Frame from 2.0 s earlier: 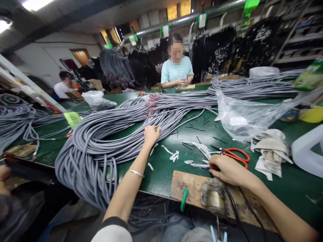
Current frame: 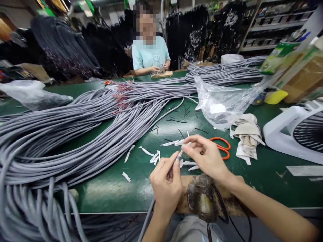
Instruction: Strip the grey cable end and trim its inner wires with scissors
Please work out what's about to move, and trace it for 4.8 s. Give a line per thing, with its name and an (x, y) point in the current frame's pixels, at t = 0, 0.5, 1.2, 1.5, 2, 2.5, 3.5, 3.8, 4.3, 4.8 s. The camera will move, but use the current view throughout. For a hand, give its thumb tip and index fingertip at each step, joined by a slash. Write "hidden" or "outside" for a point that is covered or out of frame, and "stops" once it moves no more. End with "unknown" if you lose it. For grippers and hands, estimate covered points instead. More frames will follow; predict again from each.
grey cable: (175, 160) (171, 165) (168, 167) (168, 169) (173, 169) (167, 170) (166, 171) (170, 169) (175, 170) (174, 170)
left hand: (178, 162)/(180, 153) (174, 163)/(175, 151) (175, 161)/(176, 155) (174, 163)/(174, 158) (180, 164)/(181, 159) (173, 163)/(176, 159) (174, 164)/(176, 158) (175, 165)/(176, 158) (180, 167)/(182, 160) (177, 167)/(180, 160)
right hand: (183, 148)/(184, 146) (184, 159)/(190, 170) (183, 185)/(185, 190) (184, 159)/(187, 166) (184, 163)/(189, 173) (183, 160)/(187, 167) (187, 159)/(188, 161) (187, 161)/(188, 162) (189, 155)/(193, 166) (181, 163)/(182, 166)

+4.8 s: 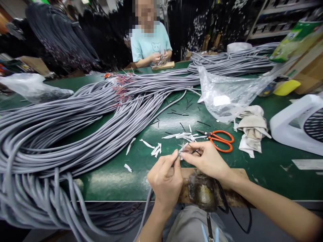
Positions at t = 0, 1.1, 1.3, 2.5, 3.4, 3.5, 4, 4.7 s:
left hand: (177, 159)/(180, 152) (178, 158)/(176, 152) (181, 159)/(182, 154) (178, 160)/(180, 154) (184, 160)/(186, 152) (184, 159)/(184, 151) (184, 159)/(180, 162) (183, 153)/(189, 154)
right hand: (181, 155)/(182, 158) (183, 152)/(183, 158) (186, 150)/(181, 150) (185, 152)/(188, 158) (188, 150)/(190, 160) (190, 151)/(190, 159) (188, 155)/(184, 159) (190, 149)/(196, 160)

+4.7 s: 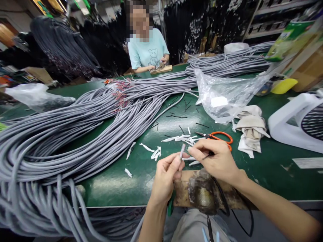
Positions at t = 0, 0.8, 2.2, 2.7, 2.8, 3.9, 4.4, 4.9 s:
grey cable: (178, 163) (176, 170) (171, 167) (171, 166) (171, 166) (170, 165) (171, 167) (168, 165)
left hand: (180, 156)/(187, 157) (183, 168)/(188, 161) (175, 163)/(177, 154) (175, 164)/(177, 154) (176, 164)/(178, 154) (178, 162)/(180, 156) (177, 162)/(180, 156) (175, 159)/(175, 152)
right hand: (187, 152)/(193, 163) (184, 157)/(200, 170) (195, 152)/(192, 151) (193, 153)/(190, 153) (190, 153)/(190, 155) (187, 160)/(186, 165) (194, 162)/(188, 165) (192, 152)/(192, 152)

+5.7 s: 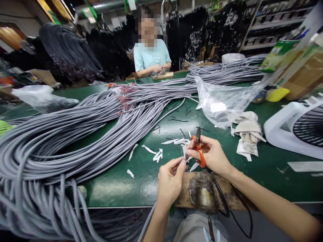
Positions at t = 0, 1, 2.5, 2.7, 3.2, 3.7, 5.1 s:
grey cable: (178, 167) (167, 167) (173, 163) (173, 164) (174, 164) (167, 168) (169, 168)
orange-handled scissors: (199, 148) (192, 157) (202, 157) (202, 155) (201, 159) (199, 159) (198, 163)
left hand: (186, 161)/(188, 158) (176, 160)/(175, 154) (179, 155)/(180, 154) (179, 155)/(180, 156) (182, 158)/(179, 156) (174, 164)/(174, 158) (179, 163)/(177, 154)
right hand: (187, 155)/(193, 149) (196, 156)/(191, 155) (189, 157)/(198, 162) (189, 156)/(198, 160) (193, 158)/(197, 164) (195, 159)/(197, 160) (199, 158)/(202, 163)

